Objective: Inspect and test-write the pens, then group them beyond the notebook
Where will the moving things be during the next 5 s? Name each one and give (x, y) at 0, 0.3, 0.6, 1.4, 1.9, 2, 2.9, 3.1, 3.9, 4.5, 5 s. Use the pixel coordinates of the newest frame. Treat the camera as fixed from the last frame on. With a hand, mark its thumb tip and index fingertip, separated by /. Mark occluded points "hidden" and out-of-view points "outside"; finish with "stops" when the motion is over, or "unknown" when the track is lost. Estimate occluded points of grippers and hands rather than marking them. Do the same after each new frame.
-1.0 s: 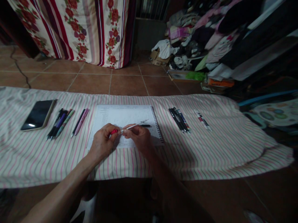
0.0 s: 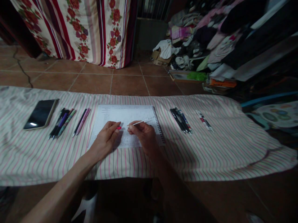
thin white ink refill: (139, 123) (139, 123) (140, 123) (137, 123) (139, 126) (138, 126) (134, 122) (130, 119) (131, 123) (124, 116) (125, 118)
left hand: (118, 130)/(123, 124) (121, 131)/(126, 129) (123, 132)/(127, 131) (121, 131)/(125, 132) (121, 131)/(125, 132) (121, 131)/(125, 131) (124, 132)/(126, 130) (124, 131)/(126, 129) (124, 132)/(127, 131) (121, 128)/(122, 124) (121, 129)/(122, 125)
right hand: (130, 126)/(130, 126) (130, 126)/(130, 126) (129, 128)/(129, 128) (125, 127)/(122, 127) (126, 128)/(123, 128) (127, 128)/(123, 127) (123, 129)/(119, 123) (125, 127)/(124, 119) (128, 126)/(124, 121) (150, 119)/(149, 114) (161, 119)/(157, 114)

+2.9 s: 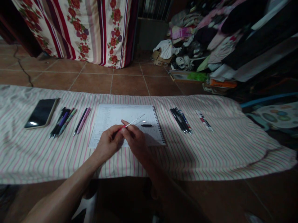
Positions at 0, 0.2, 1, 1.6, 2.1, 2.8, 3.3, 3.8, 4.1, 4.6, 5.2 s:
pink and black pen barrel: (121, 128) (120, 128) (121, 129) (117, 125) (117, 126) (120, 127) (121, 127) (124, 130) (128, 134) (128, 134) (122, 127)
thin white ink refill: (134, 121) (131, 118) (132, 122) (124, 115) (125, 117) (129, 118) (130, 119) (134, 123) (139, 126) (139, 127) (130, 119)
left hand: (124, 131)/(127, 129) (124, 130)/(126, 129) (124, 131)/(127, 131) (121, 127)/(123, 124) (122, 129)/(123, 125) (124, 130)/(125, 126) (125, 130)/(126, 127) (129, 132)/(129, 131) (134, 136)/(135, 135) (135, 136)/(135, 135) (127, 129)/(126, 128)
right hand: (123, 129)/(120, 123) (125, 127)/(124, 119) (129, 125)/(125, 121) (150, 118)/(149, 114) (161, 118)/(158, 114) (161, 118)/(158, 116) (161, 119)/(158, 116) (145, 124)/(142, 120) (139, 128)/(135, 124) (139, 129)/(136, 122) (149, 126)/(145, 124)

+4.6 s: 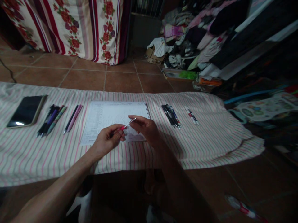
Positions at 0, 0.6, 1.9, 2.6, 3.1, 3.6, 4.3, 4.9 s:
pink and black pen barrel: (120, 129) (114, 123) (116, 123) (120, 128) stops
thin white ink refill: (131, 122) (122, 115) (124, 117) (131, 121) stops
black pen grip section: (138, 122) (138, 122) (137, 117) (142, 114) (141, 115) stops
left hand: (126, 131)/(127, 130) (119, 124)/(118, 123) (120, 125)/(119, 124) (125, 129)/(124, 128) stops
right hand: (131, 124)/(128, 118) (141, 122)/(138, 120) (137, 119)/(137, 110) (143, 113)/(144, 108) (142, 113)/(143, 109) (142, 113)/(143, 109) (140, 114)/(140, 109) (140, 114)/(140, 110)

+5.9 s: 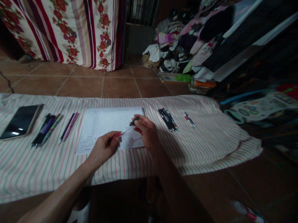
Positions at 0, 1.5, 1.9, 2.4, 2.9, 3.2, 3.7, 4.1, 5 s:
black pen grip section: (134, 122) (125, 128) (124, 128) (124, 129) (125, 133) (125, 136) (122, 136) (123, 133) (122, 133)
left hand: (120, 137)/(122, 135) (120, 135)/(122, 134) (119, 135)/(121, 133) (119, 136)/(121, 133) (117, 139)/(120, 137) (116, 139)/(120, 139) (116, 139)/(119, 139) (113, 137)/(117, 136) (113, 137)/(116, 136)
right hand: (135, 121)/(135, 116) (125, 128)/(125, 124) (124, 128)/(125, 126) (124, 129)/(126, 126) (124, 136)/(124, 134) (122, 136)/(123, 137) (122, 132)/(124, 139) (122, 136)/(121, 133) (122, 136)/(120, 133)

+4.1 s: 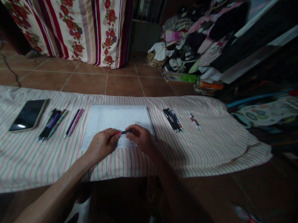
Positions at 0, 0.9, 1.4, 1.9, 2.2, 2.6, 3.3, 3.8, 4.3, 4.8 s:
pink and black pen barrel: (118, 134) (118, 134) (118, 134) (119, 135) (118, 134) (119, 135) (119, 134) (119, 134) (118, 133) (112, 130)
black pen grip section: (127, 131) (127, 132) (126, 132) (126, 133) (126, 131) (126, 134) (127, 132) (127, 132) (126, 130) (120, 125)
left hand: (118, 135)/(121, 134) (118, 135)/(121, 134) (118, 135)/(121, 134) (119, 136)/(122, 135) (117, 135)/(119, 134) (120, 136)/(122, 134) (119, 135)/(121, 134) (120, 135)/(121, 135) (118, 134)/(120, 133) (114, 131)/(115, 130)
right hand: (127, 134)/(126, 131) (127, 134)/(125, 131) (126, 131)/(126, 128) (127, 131)/(128, 136) (128, 133)/(126, 130) (128, 131)/(128, 135) (128, 132)/(126, 133) (127, 134)/(126, 133) (129, 132)/(129, 125) (145, 123)/(141, 119)

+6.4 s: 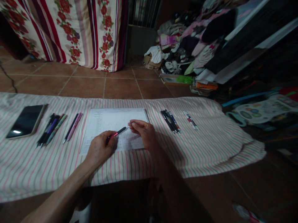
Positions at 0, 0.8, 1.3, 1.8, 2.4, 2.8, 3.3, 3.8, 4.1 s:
pink and black pen barrel: (114, 136) (115, 136) (116, 135) (116, 135) (117, 136) (120, 135) (121, 138) (122, 149) (116, 180)
black pen grip section: (122, 130) (122, 131) (123, 130) (123, 130) (124, 131) (125, 129) (128, 131) (129, 143) (126, 170)
left hand: (116, 136)/(117, 135) (116, 136)/(118, 136) (117, 137)/(118, 135) (117, 137)/(119, 136) (118, 138)/(120, 136) (123, 136)/(122, 138) (124, 139)/(124, 138) (128, 151)/(127, 150) (124, 187)/(124, 181)
right hand: (132, 123)/(130, 122) (128, 126)/(127, 125) (128, 127)/(126, 125) (127, 127)/(126, 127) (127, 125)/(129, 131) (131, 126)/(127, 123) (134, 126)/(131, 126) (135, 137)/(133, 137) (131, 160)/(131, 158)

